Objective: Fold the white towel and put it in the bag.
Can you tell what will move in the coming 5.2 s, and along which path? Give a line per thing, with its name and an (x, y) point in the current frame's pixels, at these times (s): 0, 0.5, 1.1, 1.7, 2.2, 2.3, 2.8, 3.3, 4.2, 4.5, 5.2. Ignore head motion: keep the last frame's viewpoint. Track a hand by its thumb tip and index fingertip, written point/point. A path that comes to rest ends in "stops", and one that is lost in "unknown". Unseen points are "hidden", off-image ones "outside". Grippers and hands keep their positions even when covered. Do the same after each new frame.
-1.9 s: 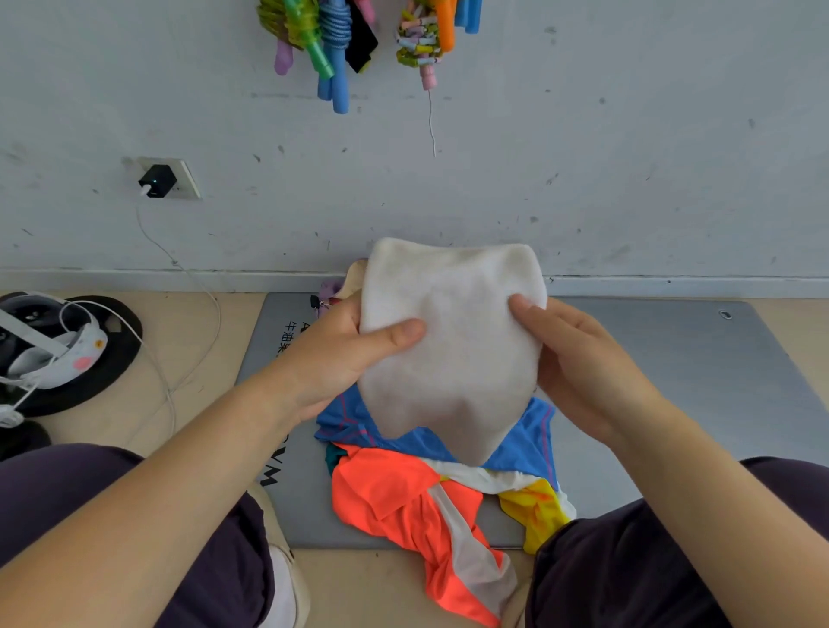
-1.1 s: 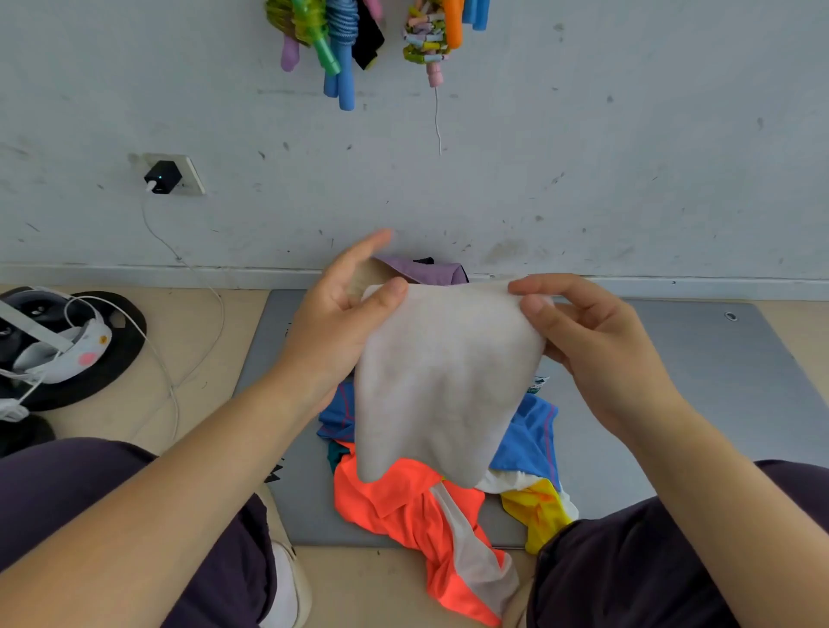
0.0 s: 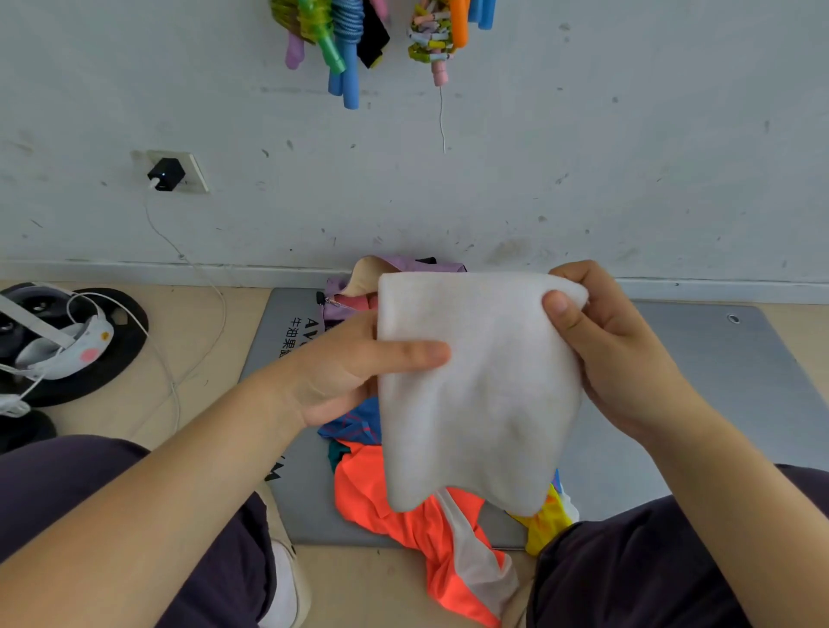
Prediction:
white towel: (477, 386) (467, 370) (474, 369) (468, 344) (439, 300) (448, 303) (422, 316) (416, 310) (423, 294) stops
purple duffel bag: (356, 295) (356, 295) (356, 295) (356, 295) (356, 295) (356, 295) (356, 295) (368, 273) (382, 286) (383, 273) (394, 285)
left hand: (452, 358)/(471, 321) (397, 274)/(400, 275) (437, 345)/(433, 331) (419, 326)/(406, 304) (443, 288)/(442, 277) (448, 290)/(443, 275) (423, 293)/(419, 294) (389, 321)/(378, 329) (387, 320)/(370, 305) (379, 293)/(361, 279) (371, 285)/(361, 271)
right hand: (549, 293)/(543, 302) (521, 309)/(536, 261) (515, 337)/(513, 354) (514, 347)/(495, 325) (456, 326)/(480, 321) (481, 291)/(509, 285) (424, 309)/(423, 319) (413, 303)/(423, 296) (419, 310)/(445, 313) (431, 295)/(441, 256) (430, 290)/(432, 259)

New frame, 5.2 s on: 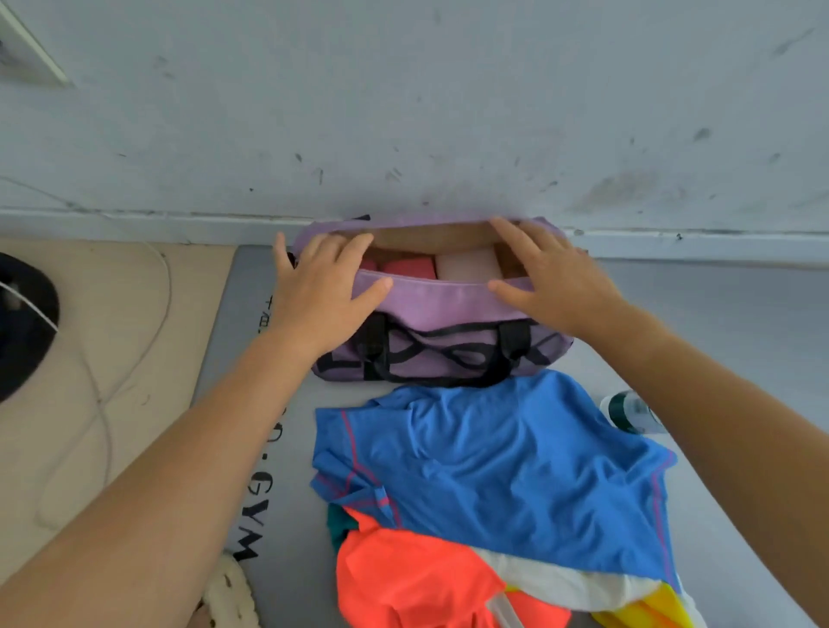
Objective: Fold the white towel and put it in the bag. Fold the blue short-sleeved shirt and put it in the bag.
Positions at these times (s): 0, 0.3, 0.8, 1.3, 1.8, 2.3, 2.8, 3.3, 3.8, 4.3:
purple duffel bag: (438, 304) (449, 350) stops
blue short-sleeved shirt: (492, 473) (492, 473) (491, 476) (586, 588) outside outside outside outside outside outside
left hand: (386, 275)/(367, 242) (446, 421)/(433, 424) (465, 484)/(450, 480) (592, 612)/(573, 585) unknown
right hand: (493, 283)/(498, 220) (496, 410)/(502, 397) (543, 484)/(567, 498) (764, 601)/outside unknown

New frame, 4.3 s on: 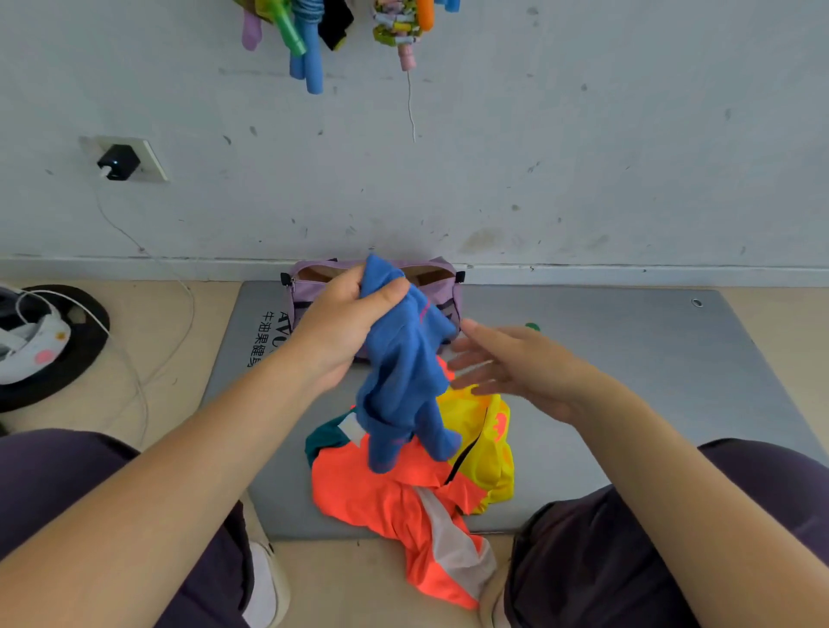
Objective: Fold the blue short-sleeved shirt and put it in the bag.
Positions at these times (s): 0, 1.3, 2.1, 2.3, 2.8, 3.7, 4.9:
blue short-sleeved shirt: (405, 365) (441, 431) (424, 416) (424, 388) (392, 370) (426, 383) (427, 385)
left hand: (404, 283)/(409, 287) (455, 369)/(436, 368) (468, 380)/(424, 393) (440, 309)/(438, 325) (371, 250)/(375, 272) (342, 276)/(346, 289) (355, 335)/(350, 345)
right hand: (459, 322)/(449, 350) (449, 355)/(432, 365) (446, 333)/(450, 347) (455, 356)/(446, 365) (461, 391)/(456, 380) (515, 358)/(520, 361) (531, 345)/(525, 358)

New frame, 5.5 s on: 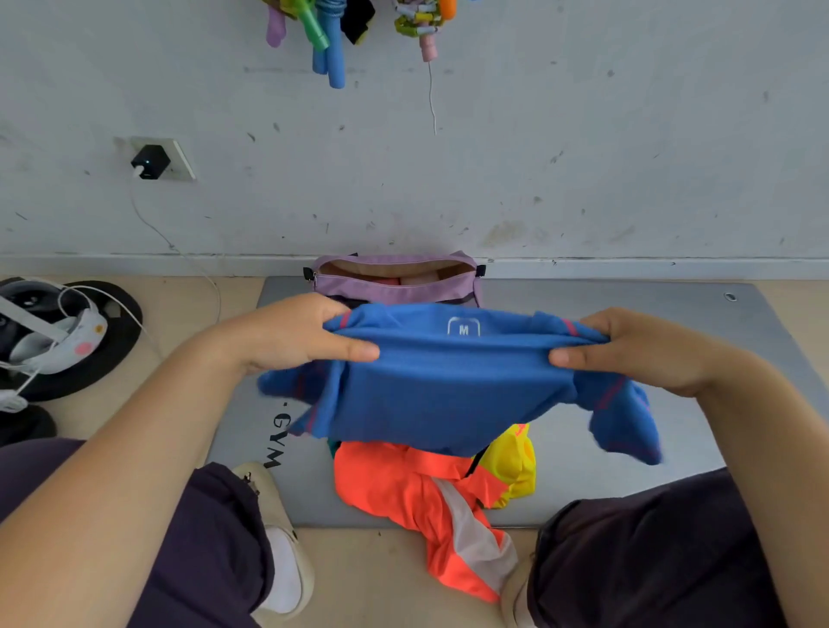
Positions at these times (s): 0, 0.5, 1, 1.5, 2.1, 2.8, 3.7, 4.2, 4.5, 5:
blue short-sleeved shirt: (451, 382) (450, 413) (451, 378) (442, 329) (441, 435) (439, 471) (439, 470) (440, 466) (430, 446) (427, 351)
left hand: (387, 359)/(349, 360) (369, 392)/(323, 369) (382, 376)/(353, 357) (358, 246)/(351, 238) (363, 426)/(347, 428) (378, 391)/(364, 390) (370, 426)/(365, 434) (360, 419)/(366, 422) (328, 375)/(332, 379) (299, 295)/(307, 284)
right hand: (544, 365)/(563, 376) (572, 392)/(581, 385) (562, 384)/(552, 369) (566, 248)/(564, 242) (541, 412)/(533, 414) (494, 380)/(499, 378) (503, 411)/(504, 417) (519, 404)/(510, 404) (533, 376)/(524, 374) (552, 281)/(544, 272)

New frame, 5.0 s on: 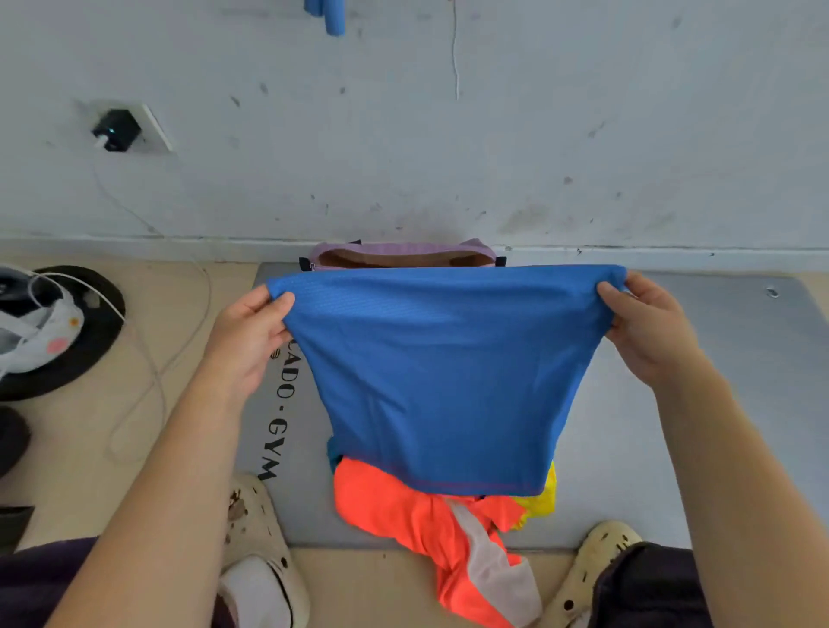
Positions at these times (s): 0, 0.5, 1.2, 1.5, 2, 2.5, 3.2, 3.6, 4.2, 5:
blue short-sleeved shirt: (444, 369) (446, 314) (435, 362) (433, 309) (431, 407) (444, 424) (446, 437) (503, 429) (511, 440) (516, 424)
orange, yellow and grey jacket: (443, 521) (443, 521) (443, 521) (443, 521) (443, 521) (443, 521) (467, 514) (520, 511) (511, 450) (511, 450)
left hand: (291, 299)/(300, 285) (247, 280)/(239, 254) (238, 265)/(238, 263) (224, 241)/(224, 247) (295, 423)/(293, 424) (332, 456)/(316, 454) (415, 429)/(374, 421) (480, 424)/(463, 416) (486, 482)/(503, 530) (457, 453)/(459, 456)
right hand: (600, 286)/(592, 276) (667, 264)/(659, 242) (641, 275)/(639, 282) (643, 241)/(642, 249) (580, 416)/(586, 423) (547, 462)/(562, 462) (493, 436)/(519, 429) (549, 432)/(565, 439) (589, 489)/(572, 505) (607, 444)/(593, 442)

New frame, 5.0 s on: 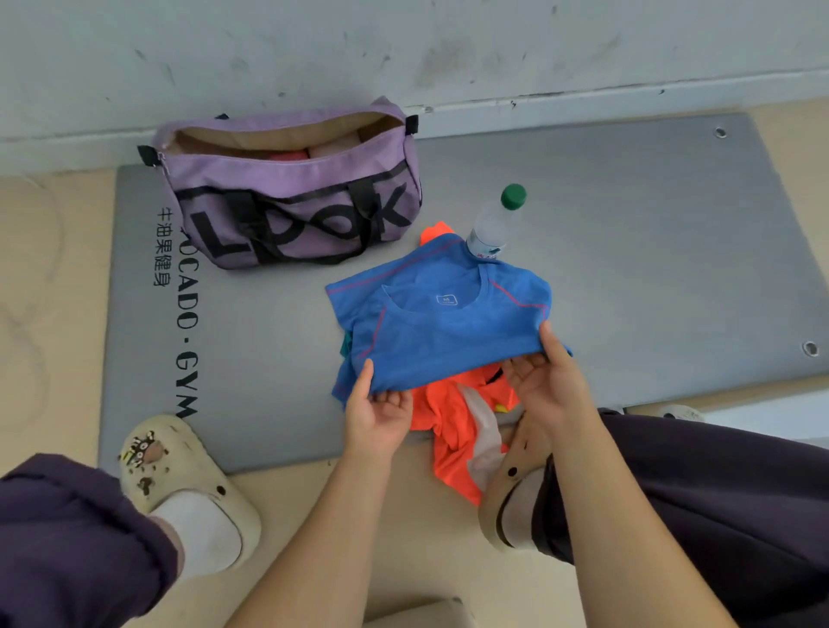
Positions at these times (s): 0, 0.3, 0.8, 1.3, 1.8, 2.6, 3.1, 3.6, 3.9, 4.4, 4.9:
blue short-sleeved shirt: (440, 317) (373, 280) (206, 260) (257, 303) (300, 355) (311, 368) (303, 358) (311, 358) (310, 354) stops
left hand: (381, 359)/(383, 361) (247, 284)/(248, 298) outside (150, 390)/(165, 385) (257, 444)/(237, 471) (272, 407)/(218, 351) (226, 339)/(218, 348) (226, 309)/(213, 299) (228, 304)/(221, 308) (234, 324)/(223, 331) (224, 305)/(219, 305)
right hand: (536, 324)/(522, 324) (490, 224)/(477, 237) (277, 114)/(276, 140) (350, 294)/(350, 292) (371, 401)/(388, 435) (354, 349)/(369, 302) (342, 296)/(353, 288) (339, 273)/(345, 260) (349, 260)/(353, 255) (336, 290)/(346, 283) (332, 267)/(337, 265)

